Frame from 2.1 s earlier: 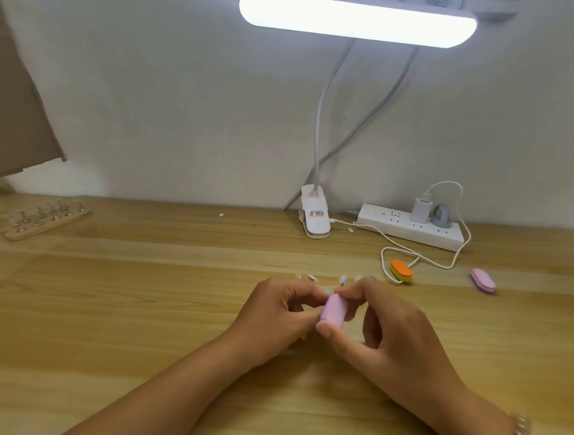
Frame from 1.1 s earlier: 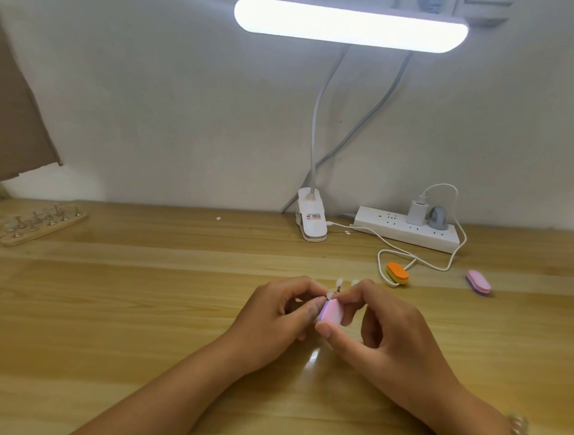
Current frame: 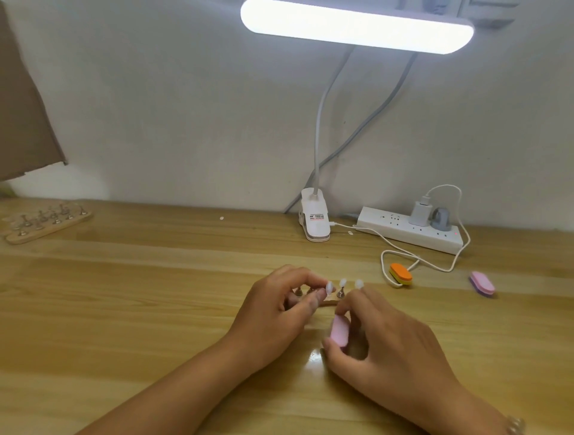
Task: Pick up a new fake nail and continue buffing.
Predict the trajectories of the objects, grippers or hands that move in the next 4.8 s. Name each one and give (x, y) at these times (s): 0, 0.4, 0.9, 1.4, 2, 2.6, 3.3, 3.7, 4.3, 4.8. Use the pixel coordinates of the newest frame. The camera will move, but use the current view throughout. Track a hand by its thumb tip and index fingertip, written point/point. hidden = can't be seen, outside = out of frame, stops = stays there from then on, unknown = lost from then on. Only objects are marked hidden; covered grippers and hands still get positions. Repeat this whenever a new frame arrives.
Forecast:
pink and purple nail buffer: (340, 330) (338, 334) (338, 334) (338, 334) (338, 334) (339, 331) (333, 308) (347, 298) (347, 297) (343, 300)
fake nail on metal peg: (327, 290) (337, 303) (340, 299) (345, 300) (331, 291) (332, 285) stops
fake nail on metal peg: hidden hidden (320, 295) (330, 299) (331, 305) (331, 298) (331, 299) (331, 299) stops
fake nail on metal peg: (299, 291) (303, 293) (307, 296) (316, 300) (300, 290) (301, 286) (301, 281) stops
left hand: (321, 293)/(331, 291) (335, 307)/(333, 297) (318, 305)/(317, 277) (329, 311)/(331, 282) (316, 296)/(308, 270) (329, 305)/(329, 301) (323, 306)/(338, 314) (328, 305)/(336, 319) (329, 310)/(338, 324) (324, 303)/(335, 310)
right hand: (325, 351)/(337, 318) (333, 319)/(338, 305) (345, 316)/(345, 305) (341, 320)/(341, 294) (337, 321)/(341, 317) (330, 341)/(340, 315) (324, 324)/(334, 299) (339, 314)/(348, 300) (339, 312)/(346, 299) (330, 312)/(348, 303)

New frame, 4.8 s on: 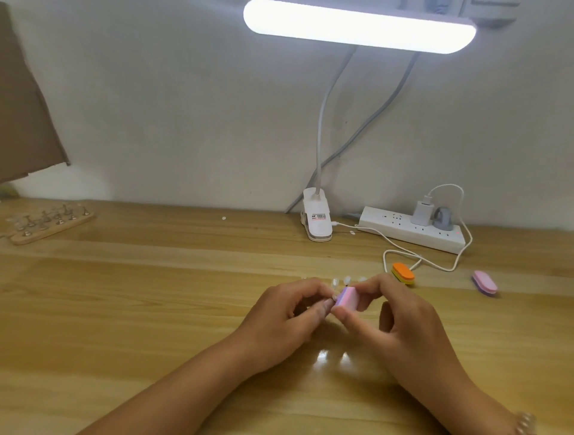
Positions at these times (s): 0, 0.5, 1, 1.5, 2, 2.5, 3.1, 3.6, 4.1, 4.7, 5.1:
pink and purple nail buffer: (346, 300) (341, 311) (348, 300) (350, 297) (340, 315) (351, 297) (356, 298) (359, 289) (346, 297) (346, 304) (341, 337)
fake nail on metal peg: (332, 302) (334, 302) (336, 302) (334, 300) (335, 300) (335, 300) (338, 302) (342, 296) (333, 291) (319, 272) (342, 300)
left hand: (327, 303)/(338, 309) (333, 310)/(341, 308) (332, 305)/(346, 300) (331, 302)/(345, 308) (339, 313)/(349, 307) (330, 301)/(343, 305) (344, 307)/(346, 308) (336, 299)/(347, 304) (328, 294)/(338, 302) (318, 275)/(326, 285) (338, 307)/(339, 300)
right hand: (334, 312)/(351, 302) (331, 326)/(347, 309) (335, 313)/(352, 302) (340, 314)/(352, 298) (324, 331)/(346, 310) (334, 312)/(353, 301) (338, 311)/(358, 305) (349, 300)/(358, 297) (333, 313)/(348, 296) (331, 322)/(343, 301) (336, 317)/(341, 301)

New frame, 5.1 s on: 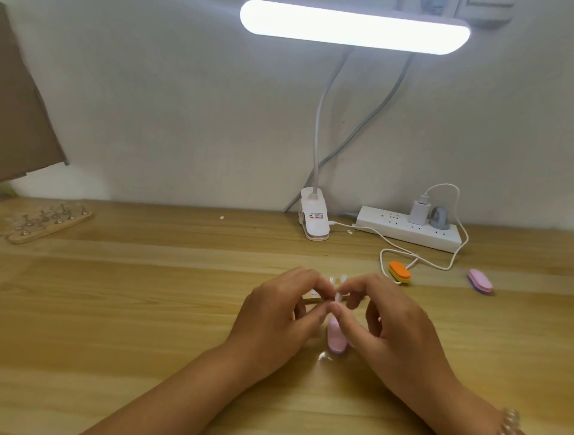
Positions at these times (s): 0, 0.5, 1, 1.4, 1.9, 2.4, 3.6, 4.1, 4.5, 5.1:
pink and purple nail buffer: (336, 335) (336, 335) (336, 335) (333, 322) (347, 298) (355, 291) (342, 294) (348, 296) (348, 296) (356, 296)
fake nail on metal peg: (337, 298) (337, 296) (318, 288) stops
fake nail on metal peg: hidden (310, 293) (303, 288) (306, 287) hidden hidden (329, 293) (332, 295) (334, 296) (334, 299)
left hand: (333, 305)/(335, 298) (318, 304)/(312, 293) (311, 294)/(306, 288) (308, 289)/(311, 286) (334, 301)/(338, 299) (342, 307)/(346, 308) (330, 297)/(337, 304) (337, 303)/(339, 320) (336, 297)/(339, 309) (346, 304)/(347, 306)
right hand: (331, 314)/(336, 299) (336, 311)/(338, 300) (314, 351)/(324, 317) (321, 338)/(331, 315) (330, 312)/(345, 288) (341, 304)/(352, 291) (327, 308)/(339, 285) (331, 306)/(345, 290) (332, 304)/(349, 293) (336, 302)/(364, 299)

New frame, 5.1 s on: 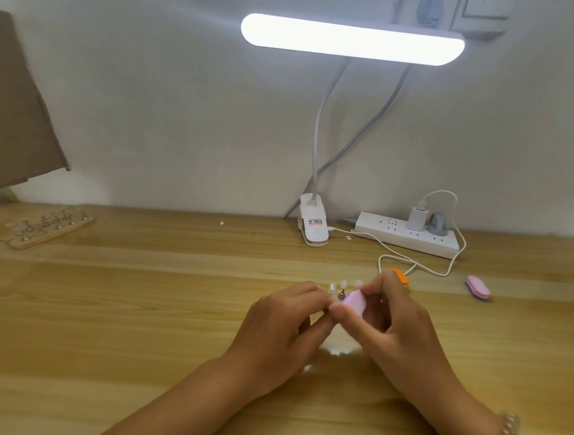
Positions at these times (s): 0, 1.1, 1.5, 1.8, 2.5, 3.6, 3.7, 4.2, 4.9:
pink and purple nail buffer: (354, 303) (342, 318) (367, 283) (355, 295) (342, 313) (348, 305) (366, 308) (363, 326) (363, 326)
wooden nail stand base: (324, 303) (324, 303) (324, 303) (324, 303) (324, 303) (324, 303) (324, 303) (331, 301) (361, 300)
fake nail on metal peg: (332, 290) (332, 290) (332, 290) (332, 290) (332, 290) (332, 290) (332, 290) (325, 291) (366, 293)
fake nail on metal peg: (317, 294) (317, 294) (317, 294) (317, 294) (317, 294) (317, 294) (317, 294) (314, 294) (349, 289)
fake nail on metal peg: (333, 306) (338, 302) (340, 300) (337, 301) hidden (310, 274) (294, 274) (302, 293) (332, 285)
left hand: (344, 311)/(346, 313) (338, 317)/(343, 312) (337, 300)/(342, 309) (333, 303)/(340, 312) (339, 316)/(342, 316) (312, 280)/(315, 284) (295, 277)/(296, 280) (308, 294)/(302, 294) (316, 313)/(303, 286)
right hand: (335, 309)/(363, 306) (320, 331)/(353, 313) (361, 289)/(364, 288) (338, 312)/(353, 296) (319, 328)/(346, 310) (327, 323)/(351, 306) (344, 315)/(372, 310) (379, 305)/(363, 277) (397, 310)/(400, 302)

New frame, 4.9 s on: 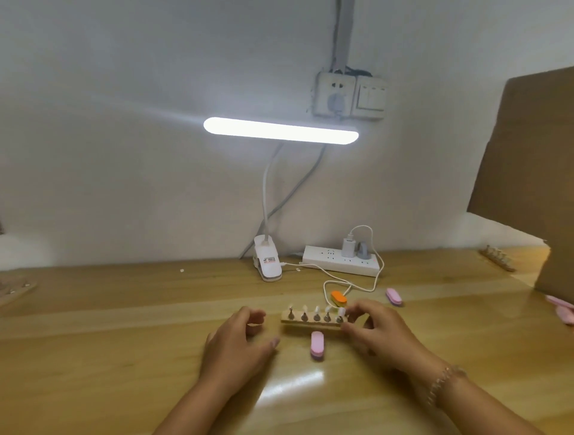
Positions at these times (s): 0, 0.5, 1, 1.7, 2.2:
pink and purple nail buffer: (317, 344) (320, 339) (416, 303) (418, 297) (418, 296)
wooden nail stand base: (314, 321) (514, 300) (506, 278) (490, 260) hidden
fake nail on metal peg: (317, 315) (516, 293) hidden hidden hidden
fake nail on metal peg: (304, 314) (506, 287) hidden hidden hidden
fake nail on metal peg: (291, 313) (493, 281) hidden hidden hidden
left hand: (281, 338)/(268, 318) (327, 358)/(326, 344) (465, 333)/(459, 329) (476, 306)/(466, 314) (475, 305)/(466, 313)
right hand: (341, 324)/(342, 318) (524, 304)/(525, 307) (513, 285)/(522, 296) (483, 264)/(495, 265) (476, 257)/(502, 261)

